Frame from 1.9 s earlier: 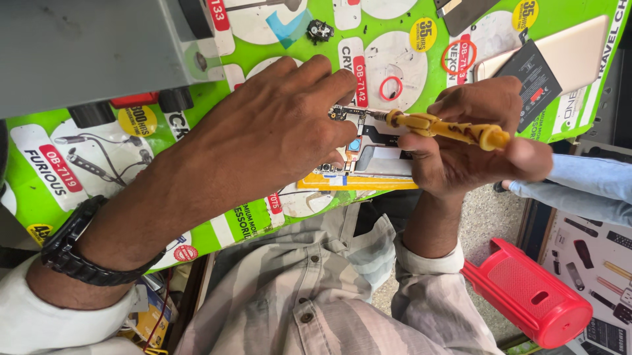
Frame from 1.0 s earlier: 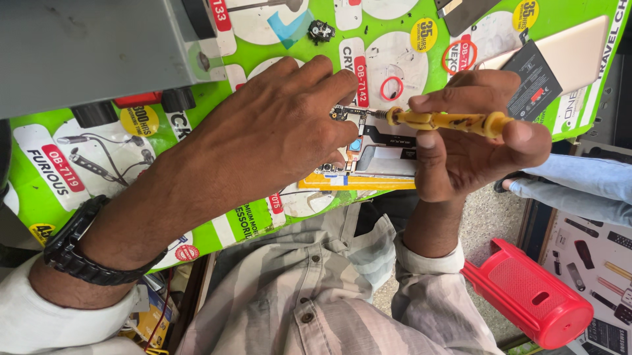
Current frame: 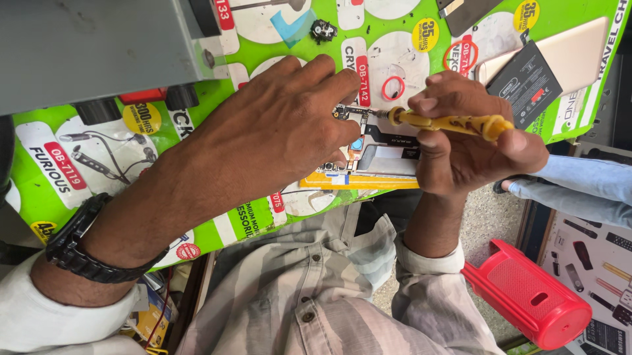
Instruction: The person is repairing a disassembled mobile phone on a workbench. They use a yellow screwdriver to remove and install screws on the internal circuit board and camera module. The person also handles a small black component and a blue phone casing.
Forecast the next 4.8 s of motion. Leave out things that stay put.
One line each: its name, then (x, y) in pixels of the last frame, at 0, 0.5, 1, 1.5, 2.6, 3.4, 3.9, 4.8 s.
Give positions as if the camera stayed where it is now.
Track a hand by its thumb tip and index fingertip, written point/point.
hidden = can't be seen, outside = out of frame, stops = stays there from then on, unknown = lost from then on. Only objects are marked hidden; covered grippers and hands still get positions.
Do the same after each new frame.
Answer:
yellow screwdriver: (442, 122) (444, 123) (443, 126) (451, 120) (445, 124) (445, 121) (455, 121) (487, 77)
left hand: (324, 145)/(330, 134) (327, 150)/(330, 134) (329, 151)/(330, 135) (327, 149)/(333, 135) (328, 146)/(339, 135) (329, 148)/(338, 136) (330, 149)/(337, 137) (363, 138)/(362, 101)
right hand: (422, 138)/(504, 129) (413, 135)/(509, 131) (408, 132)/(507, 132) (447, 130)/(522, 119) (433, 140)/(523, 128) (434, 136)/(529, 124) (434, 133)/(530, 118) (471, 86)/(592, 68)

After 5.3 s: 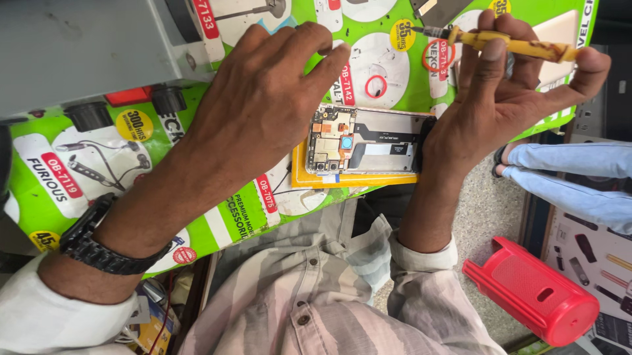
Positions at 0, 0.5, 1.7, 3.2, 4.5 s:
yellow screwdriver: (497, 43) (473, 40) (441, 85) (455, 86) (436, 65)
left hand: (308, 84)/(330, 59) (324, 142)/(314, 139) (314, 140)/(306, 144) (316, 140)/(307, 146) (318, 143)/(312, 143)
right hand: (492, 46)/(573, 56) (475, 41)/(548, 45) (438, 93)/(511, 69) (453, 88)/(526, 70) (424, 50)/(491, 34)

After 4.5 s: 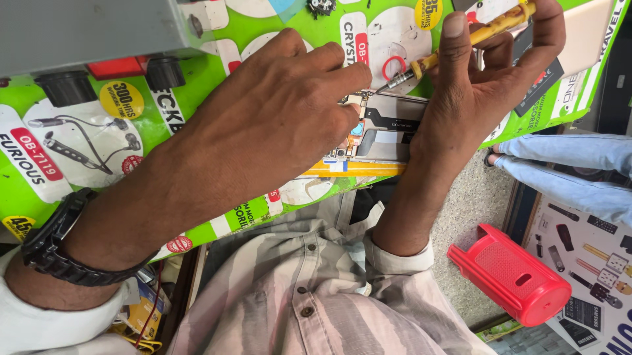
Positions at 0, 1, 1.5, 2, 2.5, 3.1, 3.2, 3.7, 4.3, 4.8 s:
yellow screwdriver: (464, 41) (466, 39) (473, 50) (438, 103) (444, 106) (449, 103) (452, 102) (446, 106) (447, 111) (451, 112)
right hand: (455, 22)/(532, 7) (450, 23)/(536, 9) (453, 35)/(561, 23) (441, 115)/(532, 110) (455, 120)/(536, 110) (463, 112)/(549, 105) (459, 109)/(551, 103) (457, 111)/(550, 111) (441, 110)/(523, 126) (479, 124)/(531, 127)

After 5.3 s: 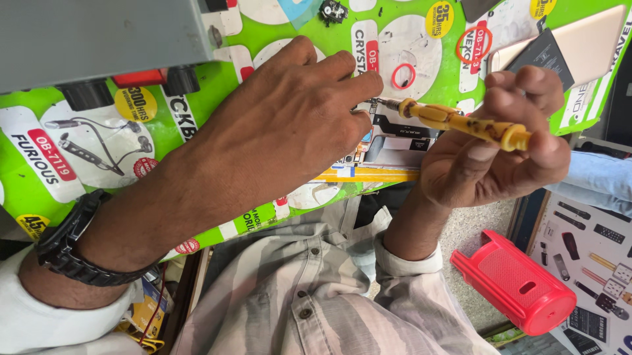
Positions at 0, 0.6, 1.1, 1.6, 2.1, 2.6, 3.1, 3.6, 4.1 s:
right hand: (478, 145)/(546, 136) (477, 131)/(538, 142) (467, 137)/(542, 137) (462, 134)/(538, 147) (469, 140)/(539, 136) (451, 127)/(532, 143) (455, 130)/(525, 142) (422, 117)/(528, 141) (433, 121)/(521, 129)

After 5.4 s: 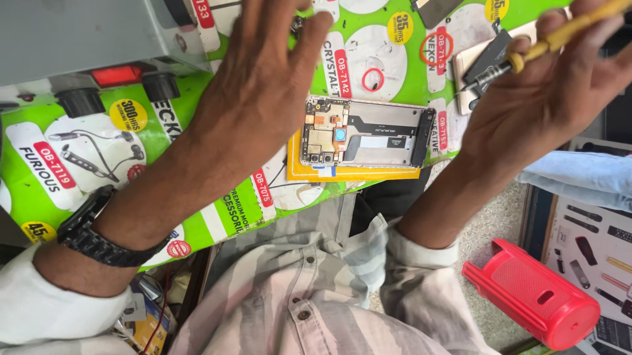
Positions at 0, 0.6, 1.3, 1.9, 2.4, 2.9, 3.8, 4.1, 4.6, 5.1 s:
yellow screwdriver: (548, 44) (506, 18) outside outside hidden hidden (569, 13) (580, 66) (539, 123) (523, 31)
small black component: (297, 26) (320, 27) (342, 35) (349, 35) (339, 14) (334, 228) (327, 228) (315, 205) (310, 116) (306, 57)
gold phone back cover: (471, 69) (471, 69) (471, 69) (471, 69) (471, 69) (471, 69) (520, 90) (510, 98) (503, 80) (503, 80)
black phone battery: (489, 61) (489, 61) (489, 61) (489, 61) (489, 61) (489, 61) (503, 103) hidden hidden hidden
left hand: (299, 65)/(317, 23) (302, 34)/(314, 20) (335, 32)/(337, 24) (348, 48)/(347, 23) (324, 39)/(328, 21) (323, 227)/(337, 240) (307, 203)/(315, 237) (290, 178)/(301, 226) (327, 103)/(374, 86) (317, 59)/(315, 42)
right hand: (599, 46)/(624, 26) (382, 11)/(400, 5) (353, 46)/(376, 19) (365, 38)/(381, 22) outside unknown

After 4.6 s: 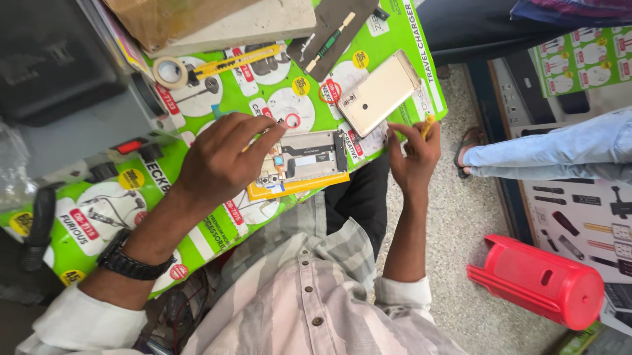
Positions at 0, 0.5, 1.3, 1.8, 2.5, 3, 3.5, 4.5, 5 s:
yellow screwdriver: (427, 127) (379, 78) (362, 108) (362, 117) (372, 127) stops
small black component: (243, 146) (243, 120) hidden hidden (228, 130) (228, 142) (244, 136) (284, 124) hidden
left hand: (261, 142)/(279, 127) (253, 121)/(250, 112) (232, 138)/(221, 134) (233, 133)/(222, 128) (221, 131)/(215, 134) (219, 134)/(215, 131) (271, 139)/(268, 127) (271, 117)/(274, 102) (277, 139)/(291, 112)
right hand: (391, 134)/(394, 125) (373, 101)/(378, 82) (385, 114)/(387, 106) (381, 124)/(385, 115) (480, 132)/(488, 128) (501, 155)/(525, 154) (362, 178)/(403, 161) (360, 121)/(368, 107) (285, 128)/(279, 110)

